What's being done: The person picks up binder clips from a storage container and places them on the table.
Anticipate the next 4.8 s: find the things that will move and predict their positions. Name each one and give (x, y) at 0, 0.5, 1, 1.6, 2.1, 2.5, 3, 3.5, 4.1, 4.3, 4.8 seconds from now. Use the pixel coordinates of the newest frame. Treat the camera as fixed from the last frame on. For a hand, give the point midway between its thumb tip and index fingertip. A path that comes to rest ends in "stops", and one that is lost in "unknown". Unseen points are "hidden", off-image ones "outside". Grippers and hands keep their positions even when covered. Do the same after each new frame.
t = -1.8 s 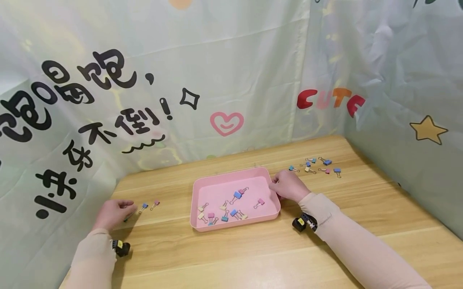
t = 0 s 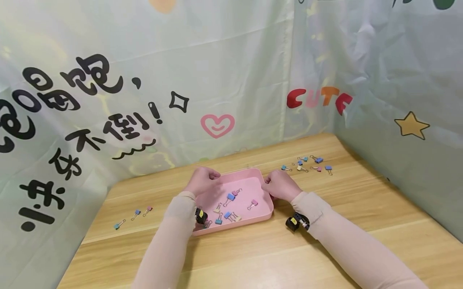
pink binder clip: (236, 193) (236, 193) (236, 193) (237, 191) (230, 187) (210, 183) (182, 184) (151, 199) (133, 224) (131, 228) (131, 228)
left hand: (225, 180) (238, 191) (242, 196) (243, 195) (235, 188) (215, 184) (187, 185) (156, 200) (136, 227) stops

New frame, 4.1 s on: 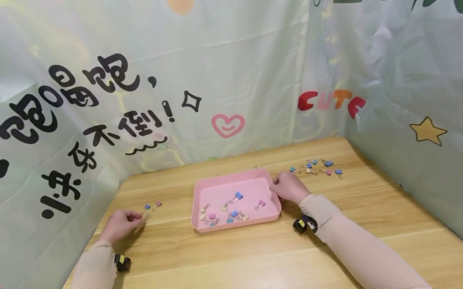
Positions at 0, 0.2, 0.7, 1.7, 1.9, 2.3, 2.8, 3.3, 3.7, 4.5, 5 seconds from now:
pink binder clip: (261, 203) (261, 203) (261, 203) (261, 203) (261, 203) (261, 203) (261, 203) (262, 204) (263, 203) (254, 192) (231, 184)
left hand: (146, 221) (144, 225) (143, 221) (207, 185) (222, 184) (245, 185) (262, 198) (266, 207) (268, 206) (258, 196) (234, 187)

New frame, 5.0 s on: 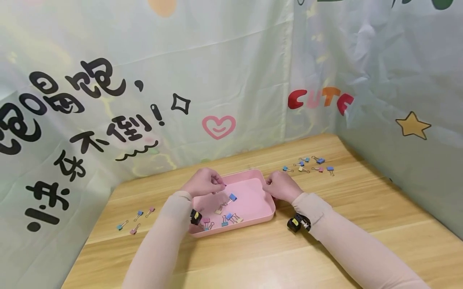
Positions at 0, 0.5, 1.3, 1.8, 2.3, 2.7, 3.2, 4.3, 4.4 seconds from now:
pink binder clip: (224, 185) (187, 188) (160, 217) (155, 218) (149, 222) stops
left hand: (227, 188) (189, 192) (161, 220) (156, 222) (159, 211) (173, 198) (186, 198) (191, 208) (191, 209)

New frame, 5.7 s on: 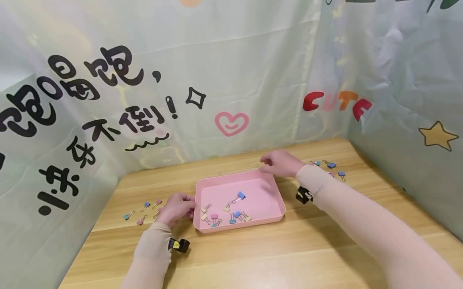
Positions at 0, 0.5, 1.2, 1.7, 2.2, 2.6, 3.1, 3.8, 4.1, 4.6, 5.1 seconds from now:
yellow binder clip: (205, 210) (205, 210) (205, 210) (203, 211) (204, 208) (210, 197) (239, 170) (291, 168) (302, 174) (306, 177) (306, 177)
right hand: (263, 166) (219, 185) (209, 211) (208, 213) (209, 211) (220, 197) (243, 173) (295, 171) (308, 177) stops

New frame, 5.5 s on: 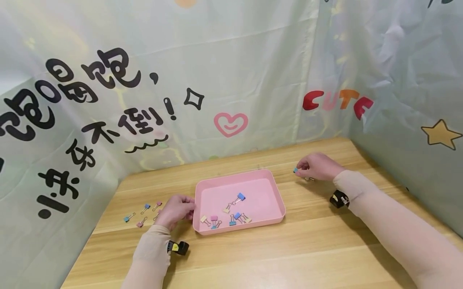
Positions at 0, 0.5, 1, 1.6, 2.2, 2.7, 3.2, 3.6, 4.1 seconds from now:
pink binder clip: (214, 218) (214, 218) (214, 218) (214, 218) (214, 218) (213, 218) (215, 215) (216, 211) (219, 198)
teal binder clip: (215, 226) (215, 226) (215, 226) (215, 226) (215, 226) (215, 226) (213, 225) (211, 220) (212, 207)
right hand: (301, 172) (274, 168) (242, 173) (218, 199) (215, 221) (215, 222) (218, 218) (220, 215) (224, 203)

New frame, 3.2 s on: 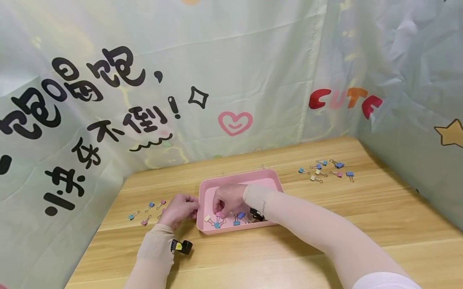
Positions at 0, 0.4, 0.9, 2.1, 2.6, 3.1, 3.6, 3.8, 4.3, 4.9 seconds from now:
pink binder clip: (218, 215) (220, 211) (223, 198) (271, 165) (314, 171) (338, 181) (339, 183) (339, 182) (339, 182) hidden
teal binder clip: (217, 225) (214, 220) (215, 206) stops
right hand: (222, 218) (224, 215) (228, 203) (277, 167) (322, 175) (346, 185) (344, 182) (342, 179) (324, 170) (292, 165)

